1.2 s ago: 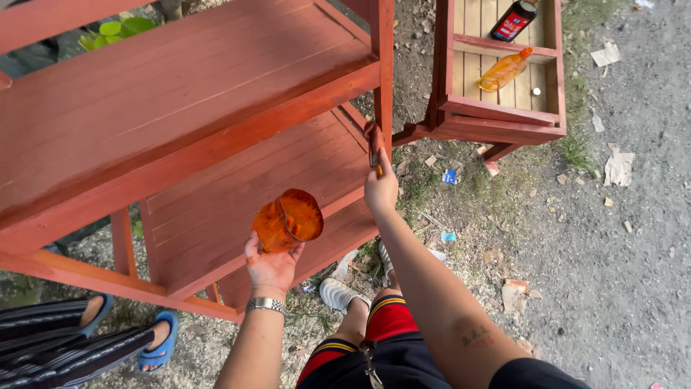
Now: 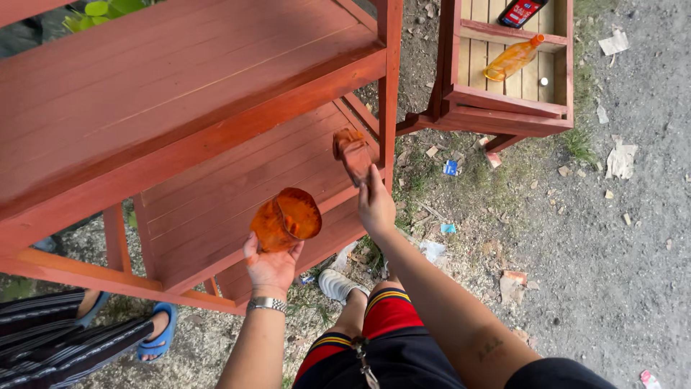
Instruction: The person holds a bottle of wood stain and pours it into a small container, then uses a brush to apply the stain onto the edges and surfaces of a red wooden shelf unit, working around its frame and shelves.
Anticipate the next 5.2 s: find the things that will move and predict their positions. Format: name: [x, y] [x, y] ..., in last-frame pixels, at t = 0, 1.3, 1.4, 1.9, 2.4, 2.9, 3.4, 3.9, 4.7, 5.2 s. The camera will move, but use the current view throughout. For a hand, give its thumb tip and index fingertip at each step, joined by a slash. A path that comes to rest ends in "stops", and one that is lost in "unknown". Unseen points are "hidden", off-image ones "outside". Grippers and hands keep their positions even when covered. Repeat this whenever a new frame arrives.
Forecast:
orange-stained plastic container: [287, 219] [286, 223] [287, 222] [278, 217] [271, 222] [273, 223] [272, 225] [274, 225] [267, 224] [277, 216]
stained paintbrush: [355, 158] [377, 166] [375, 158] [374, 167] [376, 170] [375, 170] [378, 159] [381, 157] [384, 113] [382, 132]
left hand: [251, 232]/[268, 217] [250, 233]/[268, 220] [251, 232]/[269, 219] [243, 228]/[262, 213] [234, 234]/[252, 218] [236, 234]/[256, 218] [235, 237]/[255, 220] [236, 237]/[258, 221] [230, 238]/[249, 221] [241, 230]/[260, 213]
right hand: [363, 180]/[379, 159] [371, 173]/[377, 168] [371, 165]/[382, 155] [370, 172]/[376, 168] [371, 169]/[375, 167] [371, 178]/[377, 169] [376, 179]/[388, 161] [379, 183]/[392, 152] [379, 158]/[397, 124] [381, 157]/[390, 123]

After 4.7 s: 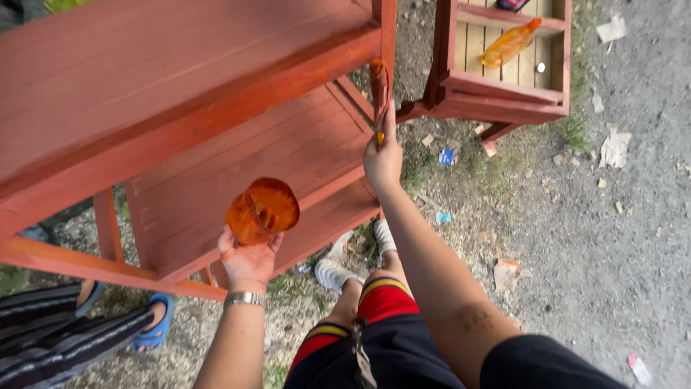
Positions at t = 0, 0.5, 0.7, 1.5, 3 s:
orange-stained plastic container: [262, 211] [273, 202] [274, 199] [285, 210] [334, 207]
stained paintbrush: [380, 97] [378, 117] [380, 92] [400, 166] [361, 206]
left hand: [225, 224]/[244, 208] [236, 217]/[256, 200] [235, 214]/[257, 196] [248, 227]/[264, 208] [302, 215]/[298, 192]
right hand: [375, 144]/[393, 109] [378, 143]/[387, 108] [379, 127]/[393, 91] [407, 184]/[396, 157] [389, 216]/[361, 201]

